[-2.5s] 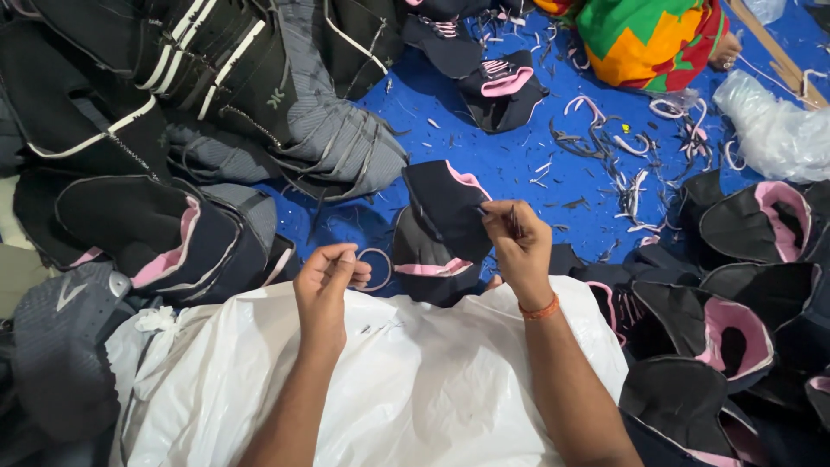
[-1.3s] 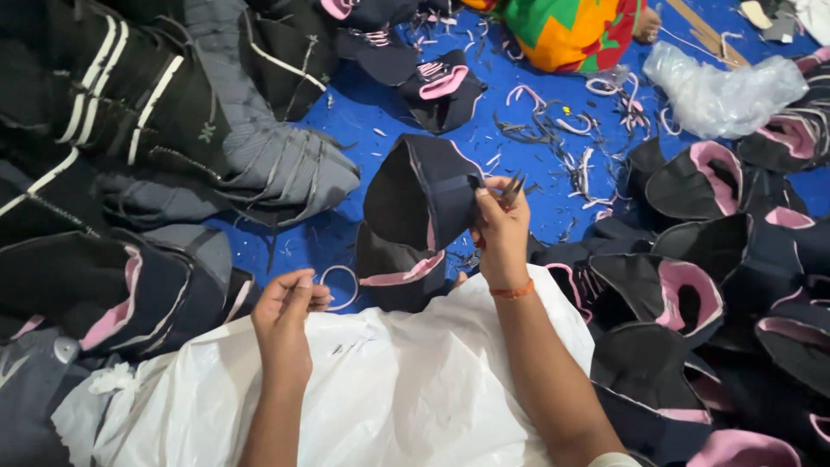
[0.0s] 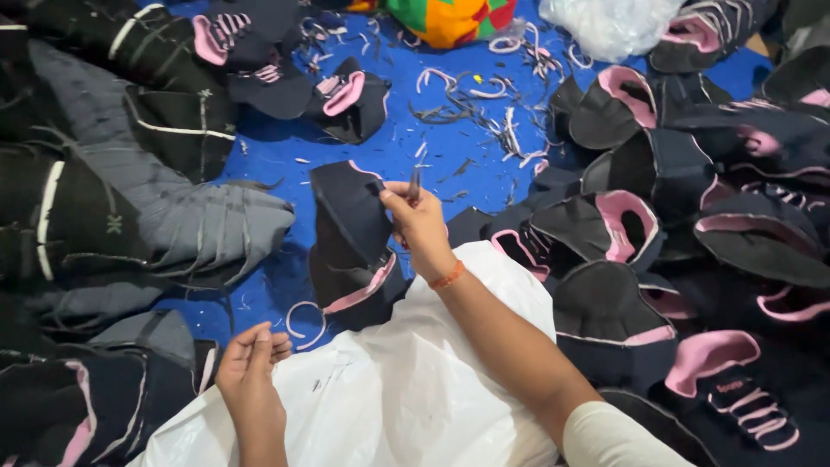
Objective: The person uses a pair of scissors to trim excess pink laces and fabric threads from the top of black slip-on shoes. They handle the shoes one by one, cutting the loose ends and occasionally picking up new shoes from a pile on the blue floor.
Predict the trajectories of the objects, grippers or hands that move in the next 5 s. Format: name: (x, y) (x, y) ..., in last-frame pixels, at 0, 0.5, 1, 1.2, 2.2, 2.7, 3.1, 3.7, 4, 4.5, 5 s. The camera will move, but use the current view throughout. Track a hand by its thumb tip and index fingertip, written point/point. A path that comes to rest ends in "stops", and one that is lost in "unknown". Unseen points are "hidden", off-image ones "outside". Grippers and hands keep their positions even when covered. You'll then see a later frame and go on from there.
small metal thread scissors: (414, 187) (404, 198) (360, 230) (366, 231) (400, 236) (395, 231) (420, 225) (418, 222) stops
dark shoe upper with pink lining: (351, 214) (283, 266) (237, 239) (437, 176) hidden hidden hidden hidden hidden hidden hidden
white plastic sheet: (383, 383) (383, 383) (383, 383) (383, 383) (370, 458) (396, 436) outside outside (378, 466) (368, 451) (370, 439)
left hand: (263, 333)/(267, 325) (291, 347)/(244, 313) (205, 367)/(197, 335) (395, 236)/(408, 226) (322, 394)/(320, 375) (344, 379)/(346, 376) (330, 374)/(331, 357) (409, 363)/(408, 330) (411, 348)/(405, 316) (398, 295)/(396, 283) (410, 308)/(409, 302)
right hand: (388, 193)/(384, 193) (384, 203)/(384, 205) (338, 237)/(333, 238) (345, 231)/(340, 225) (388, 230)/(374, 238) (383, 231)/(371, 243) (406, 219)/(394, 229) stops

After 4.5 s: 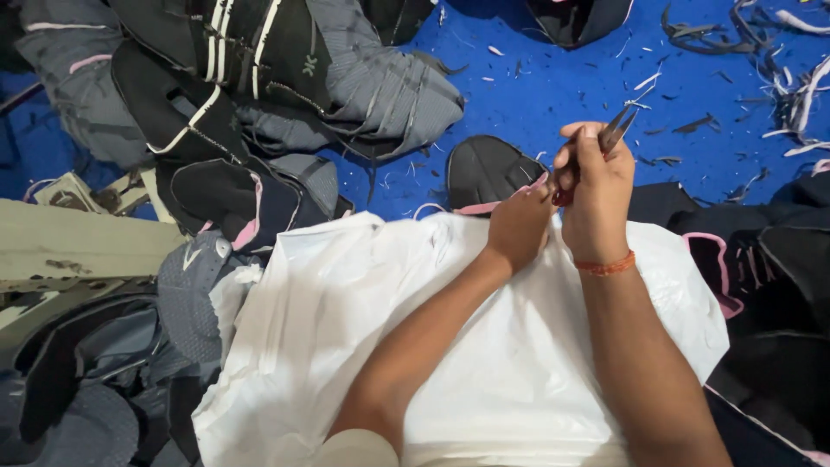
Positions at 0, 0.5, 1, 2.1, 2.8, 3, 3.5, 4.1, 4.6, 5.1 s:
small metal thread scissors: (612, 134) (615, 126) (614, 131) (629, 128) (631, 131) (620, 134) (641, 137) (631, 149) (621, 152) (613, 147)
dark shoe upper with pink lining: (493, 179) (499, 175) (495, 175) (531, 221) (541, 213) (536, 207) (515, 250) stops
dark shoe upper with pink laces: outside outside outside outside outside outside outside outside outside (562, 8)
left hand: (548, 212)/(553, 198) (556, 231)/(558, 225) (552, 210)/(546, 204) (491, 239)/(480, 217) (553, 250)/(563, 239) (560, 255)/(555, 252) (563, 159)/(562, 148) (568, 43)/(559, 42) (571, 53)/(593, 13) (524, 56)/(532, 39)
right hand: (590, 125)/(569, 132) (591, 121)/(571, 128) (594, 122)/(573, 131) (608, 119)/(587, 127) (609, 122)/(588, 128) (599, 125)/(578, 132) (619, 127)/(596, 132) (616, 136)/(591, 140) (605, 139)/(581, 143) (597, 137)/(573, 140)

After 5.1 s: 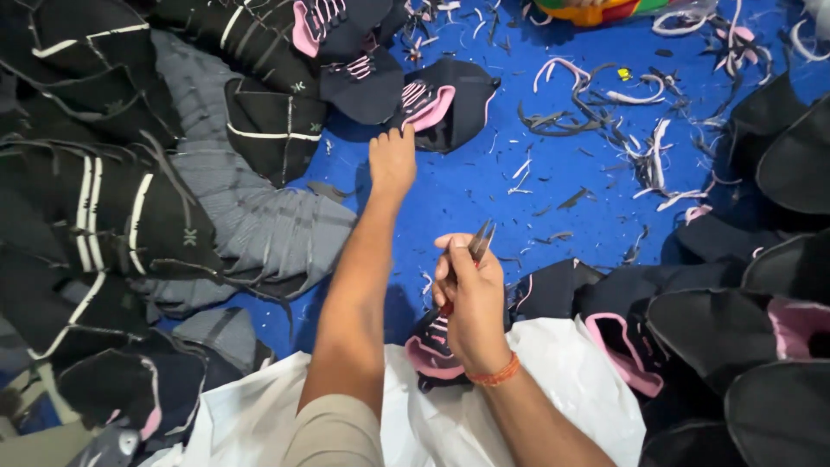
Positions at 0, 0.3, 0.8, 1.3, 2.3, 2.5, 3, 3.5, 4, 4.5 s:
small metal thread scissors: (479, 244) (473, 246) (491, 246) (361, 349) (315, 385) (315, 389) (333, 393) (326, 376) (327, 402) (331, 412)
dark shoe upper with pink laces: (421, 104) (422, 96) (356, 114) (153, 466) outside outside (128, 458) (146, 453) outside outside
left hand: (404, 147)/(406, 132) (438, 144)/(445, 112) (397, 147)/(400, 120) (273, 466)/(241, 455) outside/(239, 444) (253, 465)/(238, 449) (245, 447)/(239, 451) (245, 435)/(251, 440) (220, 465)/(221, 424) outside/(106, 458)
right hand: (460, 238)/(441, 244) (453, 242)/(436, 248) (458, 235)/(458, 231) (312, 375)/(317, 333) (291, 402)/(305, 409) (288, 402)/(299, 408) (299, 405)/(304, 386) (300, 388)/(306, 392) (297, 411)/(298, 391) (300, 424)/(304, 406)

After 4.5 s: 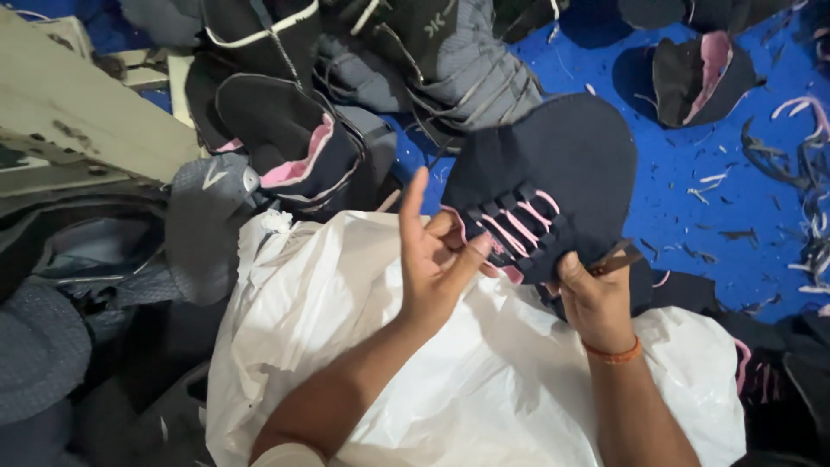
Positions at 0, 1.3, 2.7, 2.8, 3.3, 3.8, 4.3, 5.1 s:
small metal thread scissors: (612, 259) hidden hidden hidden (562, 239) (586, 235) (582, 249) (567, 240)
dark shoe upper with pink laces: (538, 195) hidden (455, 189) (453, 197) (489, 213) (496, 213) (488, 211) (483, 213)
right hand: (566, 253)/(562, 243) (499, 232)/(495, 213) (485, 225)/(504, 192) (497, 225)/(522, 189) (527, 238)/(545, 212) (553, 233)/(559, 202) (543, 255)/(555, 208) (535, 247)/(543, 210)

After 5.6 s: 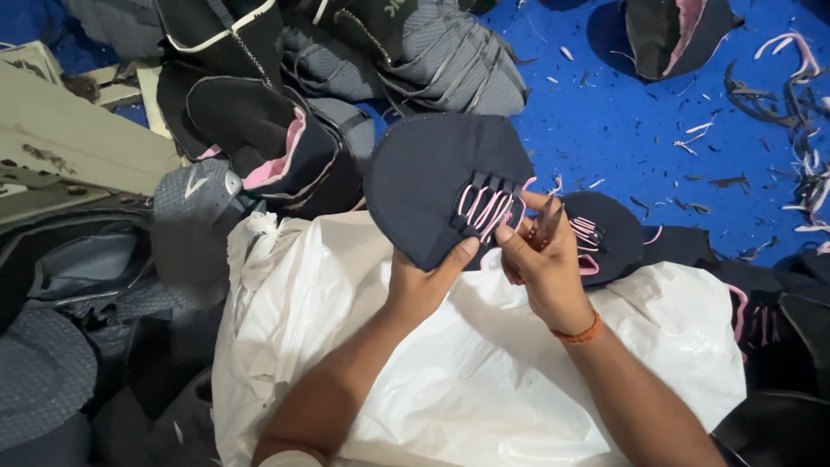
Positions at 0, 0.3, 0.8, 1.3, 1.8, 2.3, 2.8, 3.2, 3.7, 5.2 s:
small metal thread scissors: (546, 223) (551, 224) (546, 224) (486, 247) (480, 250) (482, 256) (500, 254) (489, 258) (484, 259) (529, 237)
dark shoe upper with pink laces: (450, 192) (454, 188) (447, 187) (427, 176) (443, 181) (448, 185) (442, 183) (441, 184) (448, 186) (449, 192)
left hand: (472, 243)/(470, 222) (462, 238)/(460, 219) (467, 251)/(456, 228) (445, 242)/(433, 234) (451, 248)/(444, 233) (455, 260)/(448, 217) (450, 252)/(448, 220) (452, 249)/(451, 222) (452, 252)/(452, 230) (466, 242)/(472, 226)
right hand: (503, 230)/(519, 198) (502, 236)/(519, 207) (513, 230)/(516, 213) (489, 264)/(496, 234) (487, 268)/(483, 235) (489, 270)/(495, 248) (501, 273)/(517, 241) (486, 279)/(501, 252) (488, 272)/(501, 257) (502, 246)/(513, 215)

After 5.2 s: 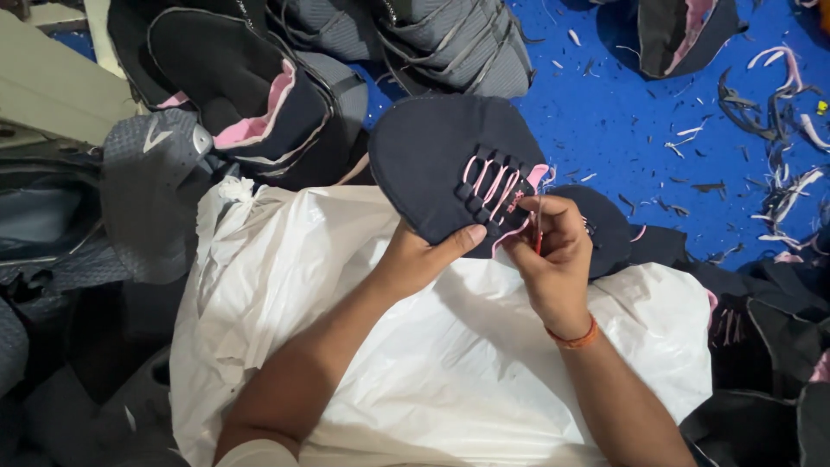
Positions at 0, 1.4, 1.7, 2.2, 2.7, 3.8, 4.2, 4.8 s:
small metal thread scissors: (538, 230) (505, 267) (502, 265) (535, 246) (514, 228) (530, 246) (537, 248) (568, 216)
dark shoe upper with pink laces: (460, 175) (441, 163) (441, 162) (431, 150) (428, 148) (460, 165) (452, 170) (481, 171)
left hand: (477, 230)/(483, 213) (465, 220)/(469, 210) (466, 221)/(471, 209) (460, 216)/(461, 199) (463, 217)/(462, 200) (483, 233)/(485, 220) (477, 224)/(479, 213) (487, 219)/(475, 182)
right hand: (509, 237)/(525, 205) (477, 245)/(495, 235) (480, 243)/(491, 224) (489, 259)/(531, 208) (502, 243)/(528, 214) (504, 240)/(523, 222) (522, 243)/(524, 243) (533, 214)/(530, 191)

